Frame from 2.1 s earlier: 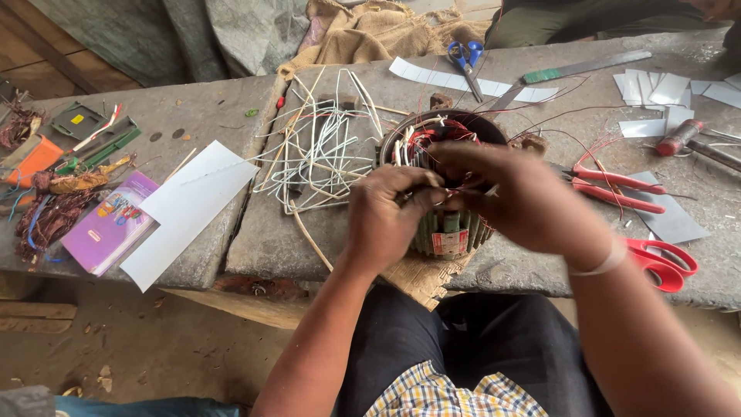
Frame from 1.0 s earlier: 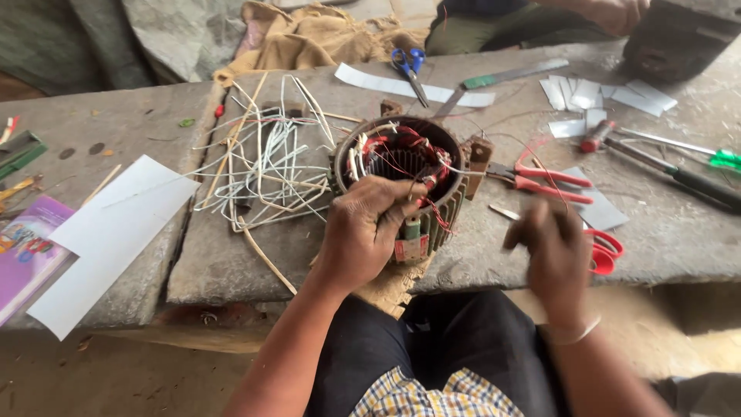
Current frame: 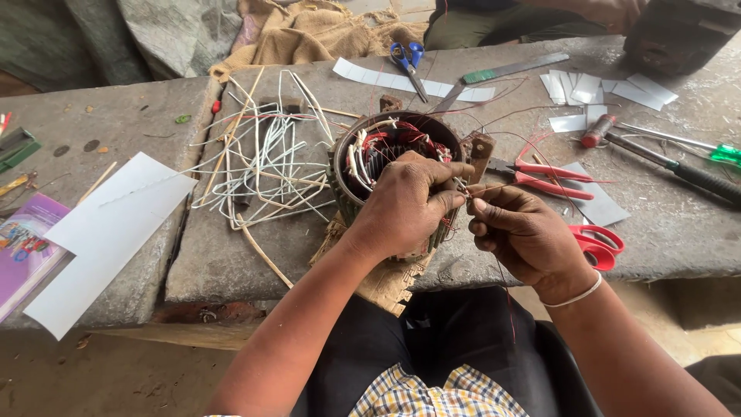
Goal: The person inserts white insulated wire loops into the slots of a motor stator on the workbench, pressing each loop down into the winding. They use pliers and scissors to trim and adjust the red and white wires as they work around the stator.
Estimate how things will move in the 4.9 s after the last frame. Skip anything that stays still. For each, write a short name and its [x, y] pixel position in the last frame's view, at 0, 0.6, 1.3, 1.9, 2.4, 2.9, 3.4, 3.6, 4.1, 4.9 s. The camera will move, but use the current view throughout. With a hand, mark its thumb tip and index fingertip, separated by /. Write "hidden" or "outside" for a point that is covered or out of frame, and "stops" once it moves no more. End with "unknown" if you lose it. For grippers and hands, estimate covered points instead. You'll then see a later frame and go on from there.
white-sleeved copper lead wires: [463, 192] [471, 194] stops
thin copper wire ends: [506, 290] [509, 259] [500, 263] [576, 287] [543, 295] [525, 273] [523, 272] [518, 273] [524, 294] [547, 286]
left hand: [462, 200]/[468, 170] [463, 196]/[467, 183] [464, 196]/[467, 185] [465, 196]/[467, 187] [466, 197]/[468, 188] [467, 196]/[472, 188] [468, 199]/[463, 191] stops
right hand: [484, 202]/[472, 196] [488, 205]/[470, 191] [497, 200]/[489, 195] [483, 195]/[482, 209] [495, 228]/[484, 234] [480, 193]/[475, 211] [489, 197]/[475, 203] [483, 200]/[471, 203] [476, 195]/[473, 216] [478, 214]/[472, 212]

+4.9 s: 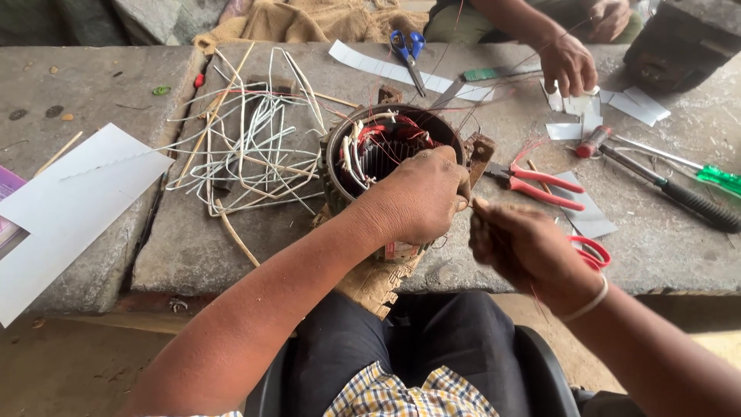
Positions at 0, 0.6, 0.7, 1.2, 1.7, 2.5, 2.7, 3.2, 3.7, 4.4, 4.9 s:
red-handled pliers: [533, 183] [533, 183] [533, 183] [533, 183] [533, 183] [533, 183] [533, 183] [558, 170] [586, 269] [541, 250] [639, 284]
white-sleeved copper lead wires: [470, 203] [469, 203] [469, 204] [474, 208] [470, 212] [472, 215] [474, 214] [475, 209] [478, 214] [471, 216] [477, 220]
thin copper wire ends: [537, 299] [533, 284] [529, 279] [515, 257] [522, 279] [531, 310] [516, 250] [519, 236] [511, 243] [497, 252] [514, 251]
left hand: [455, 206]/[460, 198] [461, 204]/[464, 193] [463, 206]/[462, 200] [460, 206]/[463, 199] [461, 209]/[465, 203] [463, 209]/[460, 202] [459, 208]/[460, 204] [467, 212]/[464, 195] stops
right hand: [473, 221]/[466, 218] [478, 215]/[471, 203] [478, 210]/[475, 197] [515, 226]/[497, 201] [478, 227]/[471, 221] [494, 226]/[476, 233] [552, 204]/[555, 195] [555, 199]/[552, 178] [614, 311]/[603, 253] [571, 286]/[558, 257] [633, 308]/[672, 272]

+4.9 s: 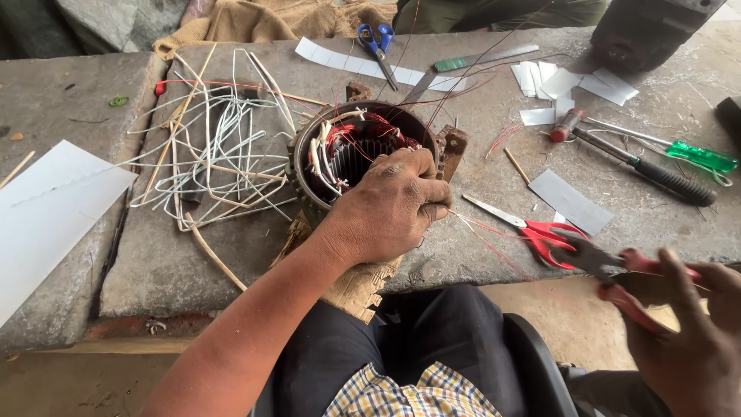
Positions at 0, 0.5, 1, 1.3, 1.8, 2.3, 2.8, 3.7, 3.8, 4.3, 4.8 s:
red-handled pliers: [619, 272] [542, 249] [519, 242] [502, 271] [505, 258] [509, 243] [481, 295] [454, 238] [453, 238] [448, 258] [472, 288]
white-sleeved copper lead wires: [456, 214] [456, 214] [454, 210] [451, 216] [456, 212] [455, 212] [453, 206] [449, 195] [449, 196] [436, 188] [423, 181]
thin copper wire ends: [496, 243] [495, 248] [492, 236] [484, 251] [490, 229] [491, 231] [503, 210] [505, 200] [504, 199] [504, 191] [561, 200]
left hand: [446, 212]/[446, 200] [446, 212]/[443, 199] [446, 212]/[442, 199] [446, 214]/[445, 204] [450, 210]/[446, 197] [450, 213]/[446, 200] [442, 211]/[441, 198] [444, 204]/[445, 188] [441, 204]/[442, 190] [464, 198]/[480, 150] [509, 193]/[495, 190]
right hand: [615, 289]/[650, 252] [575, 281]/[585, 234] [550, 268]/[554, 225] [542, 318]/[518, 285] [509, 284]/[536, 229] [521, 271]/[535, 234] [484, 344]/[472, 309] [439, 278]/[438, 252] [434, 278]/[435, 254] [438, 266]/[424, 267] [449, 263]/[459, 290]

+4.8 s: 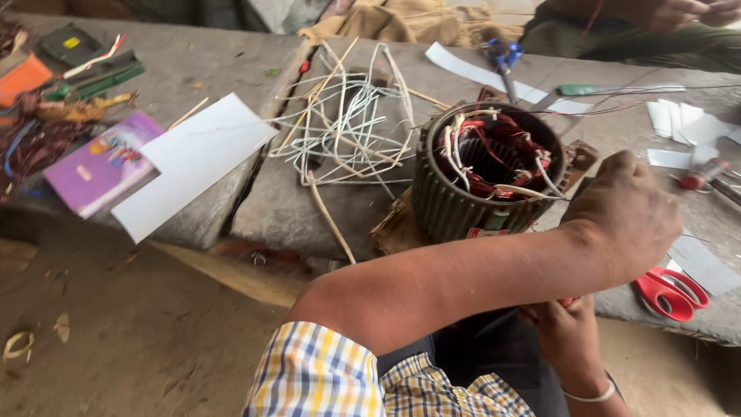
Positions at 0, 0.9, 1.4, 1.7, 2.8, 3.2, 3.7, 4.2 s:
red-handled pliers: [565, 301] [558, 336] [574, 361] [593, 364] [644, 285] [631, 246] [622, 250] [634, 253]
white-sleeved copper lead wires: [546, 192] [546, 192] [546, 192] [546, 192] [561, 201] [558, 196] [547, 190] [558, 194]
thin copper wire ends: [692, 237] hidden hidden outside [660, 176] stops
left hand: [627, 220]/[610, 216] [592, 226]/[581, 227] [592, 176]/[594, 176] [673, 209]/[693, 208] [559, 194]/[555, 184] [553, 199]/[561, 183] [555, 199]/[566, 163] [557, 201]/[565, 168]
right hand: [537, 278]/[541, 307] [562, 377]/[536, 346] [570, 387]/[546, 346] [585, 381]/[569, 342] [639, 344]/[619, 314] [666, 295]/[683, 238] [648, 290]/[634, 239] [673, 295]/[688, 242]

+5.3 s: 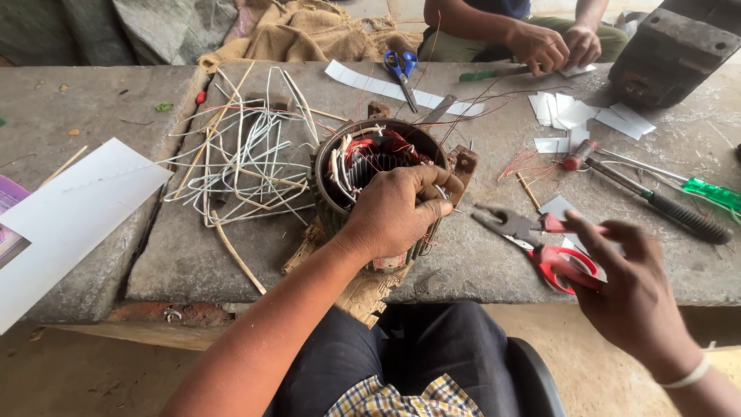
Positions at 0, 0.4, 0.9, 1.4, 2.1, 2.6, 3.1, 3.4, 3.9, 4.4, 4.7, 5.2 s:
red-handled pliers: [540, 232] [527, 239] [536, 237] [560, 334] [530, 243] [531, 240] [521, 267] [531, 235] [531, 238] [522, 265] [610, 242] [579, 216]
left hand: [451, 208]/[456, 189] [455, 211]/[458, 190] [452, 209]/[456, 189] [452, 211]/[456, 193] [457, 212]/[457, 196] [454, 210]/[455, 197] [457, 213]/[456, 198] [447, 201]/[463, 190] [445, 205]/[461, 189] [448, 208]/[461, 191] [440, 199]/[438, 183] [437, 227]/[434, 217]
right hand: [561, 275]/[575, 221] [575, 261]/[564, 224] [586, 271]/[588, 223] [562, 324]/[535, 281] [578, 262]/[567, 224] [571, 274]/[579, 220] [563, 327]/[531, 279] [582, 278]/[587, 224] [593, 269]/[583, 218] [561, 312]/[524, 280] [617, 278]/[640, 247] [554, 233]/[544, 223]

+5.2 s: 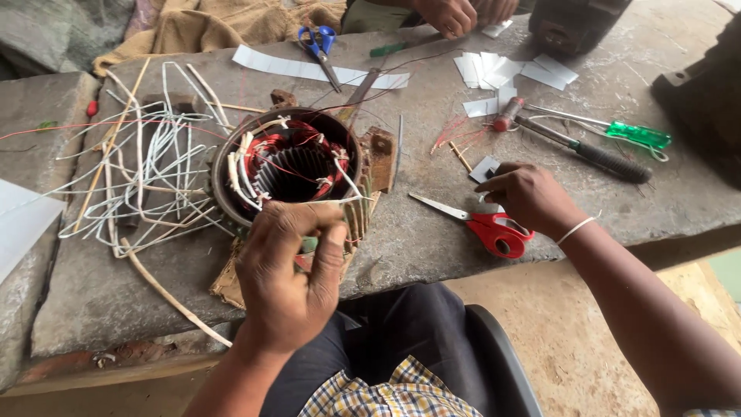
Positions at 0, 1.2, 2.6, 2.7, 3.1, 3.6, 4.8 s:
red-handled pliers: [496, 182] [415, 253] [415, 253] [415, 253] [415, 253] [415, 253] hidden
white-sleeved copper lead wires: [351, 197] [374, 194] [361, 199] [364, 196] [360, 197] [347, 189] [324, 183]
left hand: [341, 223]/[334, 213] [362, 213]/[369, 189] [366, 220]/[365, 185] [365, 218]/[364, 179] [360, 216]/[363, 181] [334, 199]/[329, 192] [313, 197]/[309, 178]
right hand: [489, 196]/[479, 188] [391, 206]/[389, 192] [379, 210]/[380, 179] [382, 206]/[386, 181] [378, 203]/[379, 203] [375, 192]/[339, 177] [341, 184]/[336, 180]

